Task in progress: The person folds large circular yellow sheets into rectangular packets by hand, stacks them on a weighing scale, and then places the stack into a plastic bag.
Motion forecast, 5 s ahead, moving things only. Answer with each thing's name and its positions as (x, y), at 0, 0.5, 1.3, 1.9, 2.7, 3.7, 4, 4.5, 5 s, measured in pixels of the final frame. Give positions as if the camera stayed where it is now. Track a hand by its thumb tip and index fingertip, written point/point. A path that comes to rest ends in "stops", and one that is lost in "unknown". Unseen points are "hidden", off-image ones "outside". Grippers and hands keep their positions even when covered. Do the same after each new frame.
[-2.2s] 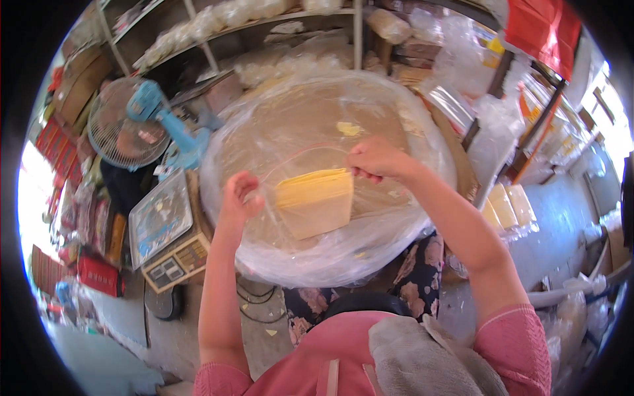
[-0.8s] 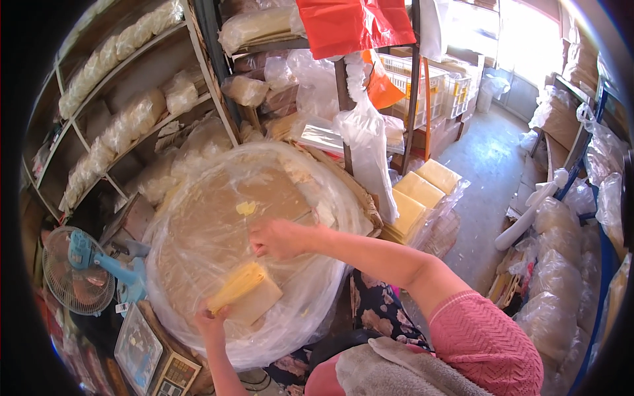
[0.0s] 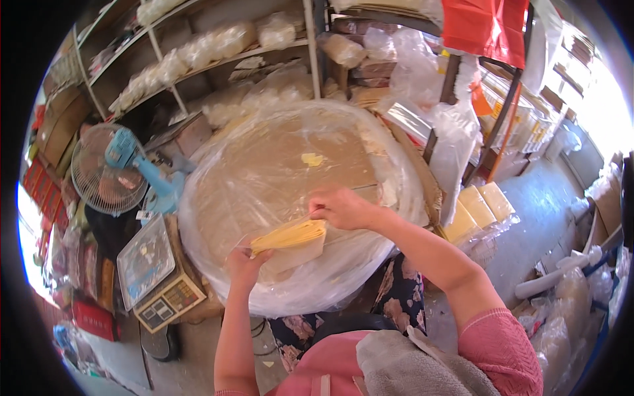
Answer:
bagged packet of yellow sheets: (290, 244) (295, 243) (291, 246) (285, 251) (280, 258) (343, 118) (380, 92) stops
thin plastic bag of red and white labels: (473, 138) (473, 138) (473, 138) (473, 138) (473, 138) (473, 138) (473, 138) (473, 138) (459, 134)
left hand: (270, 253)/(264, 241) (273, 254)/(266, 241) (273, 253)/(267, 243) (273, 256)/(267, 244) (275, 254)/(267, 245) (265, 219)/(261, 213) (280, 230)/(277, 222) (301, 248)/(299, 241) (313, 252)/(311, 245)
right hand: (314, 216)/(318, 213) (302, 221)/(305, 217) (285, 230)/(289, 224) (270, 235)/(275, 229) (251, 242)/(257, 236) (375, 107)/(372, 109) (380, 142)/(377, 140) (487, 140)/(486, 141) (465, 121)/(463, 124)

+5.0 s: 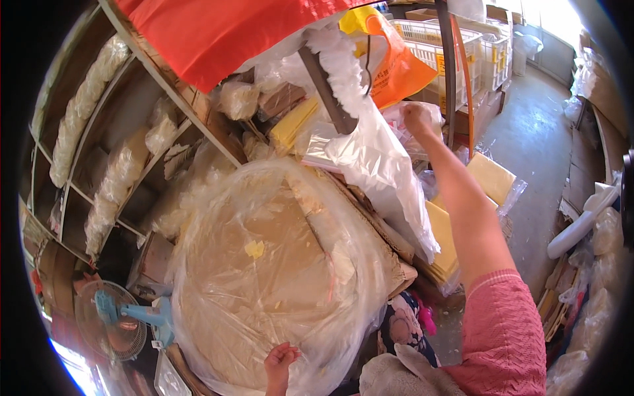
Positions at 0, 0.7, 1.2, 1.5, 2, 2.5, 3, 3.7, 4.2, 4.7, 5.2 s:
thin plastic bag of red and white labels: (411, 129) (413, 338) (220, 391) (240, 386) (238, 387) outside (235, 393) (241, 388) stops
small stack of red and white labels: hidden hidden hidden hidden hidden hidden hidden hidden hidden outside (258, 387)
left hand: (291, 352)/(288, 344) (283, 375)/(281, 365) outside/(208, 391) (234, 391)/(225, 387) outside/(216, 394) outside outside outside outside outside/(210, 395) (237, 382)/(250, 369)
right hand: (411, 108)/(411, 111) (406, 168)/(397, 186) (209, 391)/(211, 387) (231, 383)/(222, 375) (248, 385)/(242, 383) outside (245, 389)/(243, 383) outside/(243, 393) outside/(234, 391) outside (245, 391)/(237, 377)

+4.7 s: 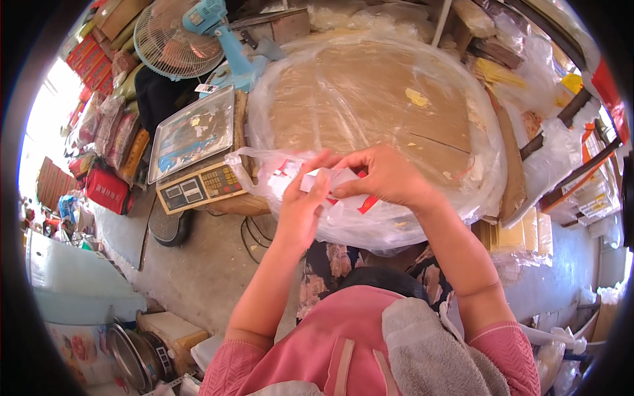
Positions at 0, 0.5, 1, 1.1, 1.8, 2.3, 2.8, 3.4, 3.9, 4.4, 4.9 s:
small stack of red and white labels: (342, 185) (386, 186) (384, 197) (380, 200) (386, 206) (392, 197) (392, 199) (282, 218) (271, 221) (274, 196) (272, 199)
left hand: (320, 174)/(319, 154) (362, 165)/(384, 164) (365, 166)/(391, 172) (367, 167)/(388, 171) (376, 180)/(389, 176) (396, 199)/(393, 168) (387, 205)/(388, 171) (281, 221)/(275, 188) (271, 232)/(248, 181) (270, 211)/(263, 168) (273, 216)/(278, 173)
right hand: (337, 188)/(336, 174) (382, 178)/(382, 159) (397, 185)/(396, 174) (395, 202)/(390, 189) (390, 213)/(388, 192) (409, 211)/(421, 186) (415, 195)/(415, 184) (311, 189)/(301, 181) (288, 196)/(289, 183) (300, 173)/(294, 165) (288, 169)/(289, 160)

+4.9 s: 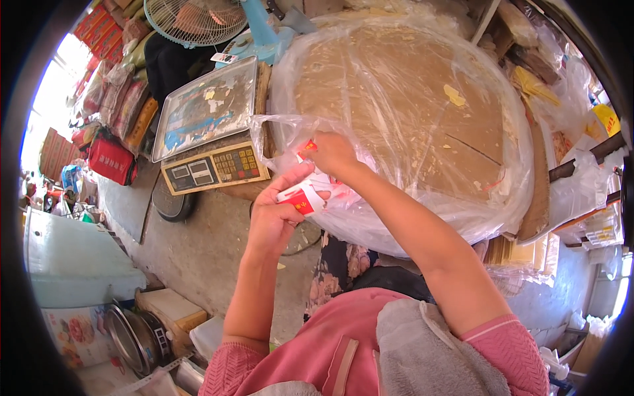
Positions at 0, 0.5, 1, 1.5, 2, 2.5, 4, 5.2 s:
small stack of red and white labels: (301, 198) (286, 188) (287, 197) (311, 206) (363, 196) (405, 196) (431, 228) (433, 246)
bagged packet of yellow sheets: (504, 251) (504, 251) (504, 251) (504, 251) (504, 251) (504, 251) (559, 271) (495, 129)
bagged packet of yellow sheets: hidden hidden hidden hidden hidden hidden (544, 250) (510, 254)
left hand: (301, 220)/(309, 167) (286, 206)/(266, 150) (289, 215)/(273, 155) (313, 217)/(313, 178) (359, 189)/(363, 167) (415, 206)/(404, 159) (436, 225)/(438, 212) (437, 241)/(438, 229)
right hand: (315, 157)/(317, 146) (345, 171)/(335, 162) (325, 157)/(315, 149) (345, 158)/(338, 151) (393, 219)/(388, 209) (414, 213)/(404, 215) (590, 248)/(586, 260) (512, 266)/(504, 273)

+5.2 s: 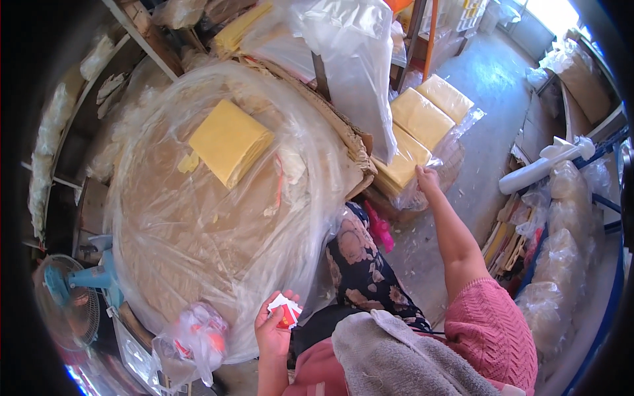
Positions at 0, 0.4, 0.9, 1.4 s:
small stack of red and white labels: (284, 312) (289, 321) (273, 334) (280, 332)
bagged packet of yellow sheets: (401, 158) (401, 221) (182, 191) (180, 189)
left hand: (280, 308)/(276, 292) (282, 319)/(281, 302) (269, 333)/(266, 317) (276, 330)/(273, 314)
right hand: (416, 164)/(417, 177) (436, 177)/(444, 199) (200, 196)/(200, 205) (343, 206)/(343, 215)

